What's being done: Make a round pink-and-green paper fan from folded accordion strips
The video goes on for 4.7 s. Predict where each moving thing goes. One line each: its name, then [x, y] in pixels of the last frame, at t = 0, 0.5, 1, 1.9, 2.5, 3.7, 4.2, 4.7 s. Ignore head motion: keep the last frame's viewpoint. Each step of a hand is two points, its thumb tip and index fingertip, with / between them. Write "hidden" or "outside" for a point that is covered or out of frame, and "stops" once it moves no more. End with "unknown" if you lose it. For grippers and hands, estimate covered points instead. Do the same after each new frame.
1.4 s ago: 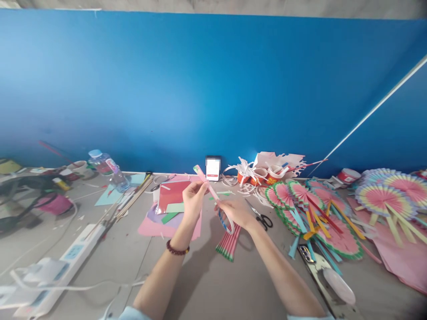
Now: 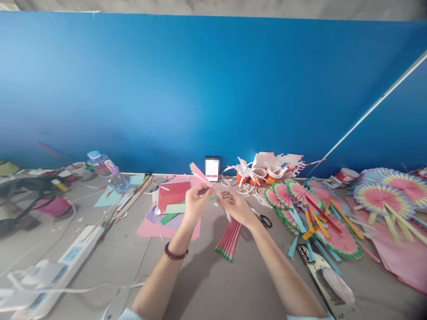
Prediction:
pink-and-green accordion-folded paper: [207, 181] [205, 186] [200, 196] [203, 206] [209, 201] [211, 187] [212, 194] [217, 196]
roll of double-sided tape: [225, 208] [225, 189] [227, 187] [229, 185] [243, 181] [227, 193] [227, 193] hidden
left hand: [216, 189]/[214, 191] [217, 191]/[218, 191] [223, 194]/[223, 191] [223, 196]/[223, 194] [237, 206]/[239, 206] [217, 187]/[218, 190] [204, 181]/[205, 184] [217, 188]/[213, 193]
right hand: [218, 199]/[219, 197] [223, 194]/[228, 199] [224, 194]/[228, 197] [230, 196]/[230, 200] [245, 185]/[243, 187] [223, 200]/[226, 204] [223, 205]/[227, 210] [222, 206]/[218, 194]

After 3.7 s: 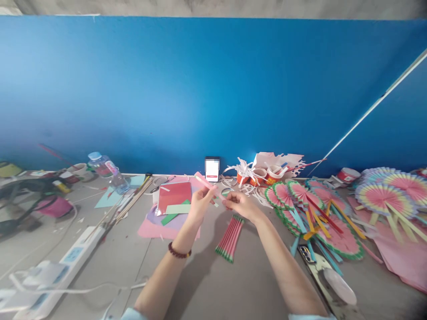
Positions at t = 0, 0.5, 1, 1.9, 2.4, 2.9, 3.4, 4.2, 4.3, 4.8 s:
pink-and-green accordion-folded paper: [211, 188] [212, 194] [217, 197] [222, 194] [224, 194] [224, 194] stops
left hand: [217, 187]/[218, 190] [204, 181]/[205, 184] [217, 189]/[213, 193] [223, 193]/[223, 193] [225, 196]/[225, 193] [225, 197]/[226, 194] [226, 196]/[227, 193] [226, 198]/[230, 197] stops
right hand: [223, 201]/[226, 204] [223, 206]/[227, 210] [222, 206]/[218, 195] [231, 195]/[223, 192] [231, 195]/[225, 193] stops

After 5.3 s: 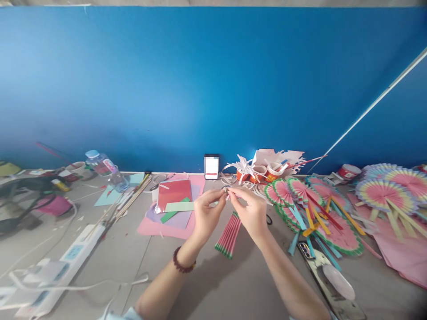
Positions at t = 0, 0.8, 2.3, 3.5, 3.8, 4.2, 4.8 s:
pink-and-green accordion-folded paper: [226, 193] [227, 192] [227, 189] [200, 192] [205, 200] [210, 204] [213, 212]
white tape backing strip: hidden hidden [231, 185] [286, 173] [251, 160] [237, 159] hidden
left hand: [226, 196]/[228, 192] [226, 197]/[228, 192] [215, 187]/[215, 186] [187, 176]/[189, 178] [198, 178]/[199, 182] [205, 181]/[204, 185] [216, 186]/[213, 189]
right hand: [234, 193]/[227, 191] [235, 194]/[231, 192] [242, 188]/[241, 188] [306, 172]/[301, 171] [255, 158]/[255, 156] [240, 163]/[238, 158] [238, 162]/[234, 156]

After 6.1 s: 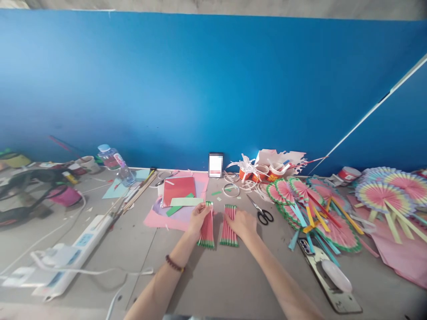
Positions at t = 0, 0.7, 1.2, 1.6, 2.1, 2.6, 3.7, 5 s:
pink-and-green accordion-folded paper: [207, 226] [209, 226] [215, 233] [217, 232] stops
pink-and-green accordion-folded paper: [230, 226] [239, 226] [236, 227] [233, 228] [231, 229] [229, 230] stops
left hand: [212, 206]/[209, 208] [213, 207]/[210, 210] [219, 210]/[218, 215] [219, 211]/[218, 216] [220, 212]/[218, 213] [220, 212]/[219, 214] [220, 212]/[219, 217] [218, 211]/[216, 214]
right hand: [226, 213]/[236, 215] [230, 211]/[235, 210] [229, 211]/[232, 212] [227, 214]/[229, 216] [224, 216]/[225, 215] [223, 217]/[222, 218] [223, 219]/[221, 220] [221, 224]/[215, 216]

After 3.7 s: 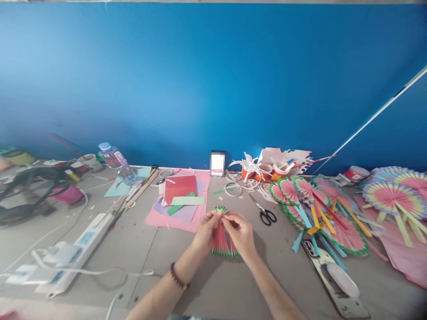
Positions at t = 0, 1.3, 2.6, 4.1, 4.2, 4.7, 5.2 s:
pink-and-green accordion-folded paper: [220, 234] [220, 231] [222, 222] [218, 215] [216, 214] [210, 211] [211, 211]
pink-and-green accordion-folded paper: [229, 234] [227, 231] [226, 222] [221, 213] [220, 213] [213, 208] [214, 208]
right hand: [224, 219]/[222, 220] [223, 224]/[217, 216] [227, 223]/[222, 215] [226, 224]/[222, 216] [225, 224]/[222, 218] [218, 234]/[218, 211] [223, 225]/[226, 206]

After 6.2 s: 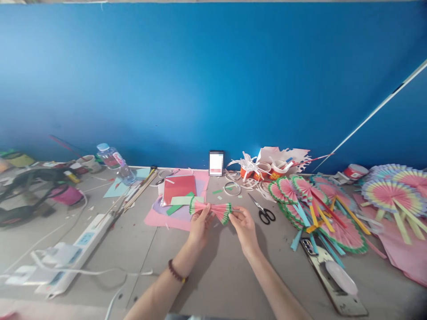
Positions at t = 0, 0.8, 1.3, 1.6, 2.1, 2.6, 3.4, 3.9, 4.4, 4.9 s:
pink-and-green accordion-folded paper: [210, 212] [210, 213] [207, 212] [209, 212] [224, 225] [221, 217] [215, 214] [209, 210] [216, 215] [217, 217]
pink-and-green accordion-folded paper: [212, 207] [213, 206] [214, 204] [221, 203] [236, 225] [238, 224] [241, 223] [246, 220] [237, 230] [236, 232]
left hand: [210, 205]/[210, 208] [219, 210]/[220, 208] [219, 212]/[219, 207] [221, 215]/[222, 206] [232, 228]/[233, 225] [228, 219]/[228, 219] [223, 214]/[219, 220] [214, 207]/[214, 208] [223, 213]/[225, 214] [224, 214]/[228, 216]
right hand: [231, 214]/[234, 210] [234, 214]/[233, 207] [232, 224]/[226, 205] [229, 222]/[231, 201] [232, 216]/[231, 214] [236, 213]/[234, 212] [240, 210]/[238, 211] [248, 208]/[247, 207] [228, 221]/[229, 214] [224, 222]/[227, 215]

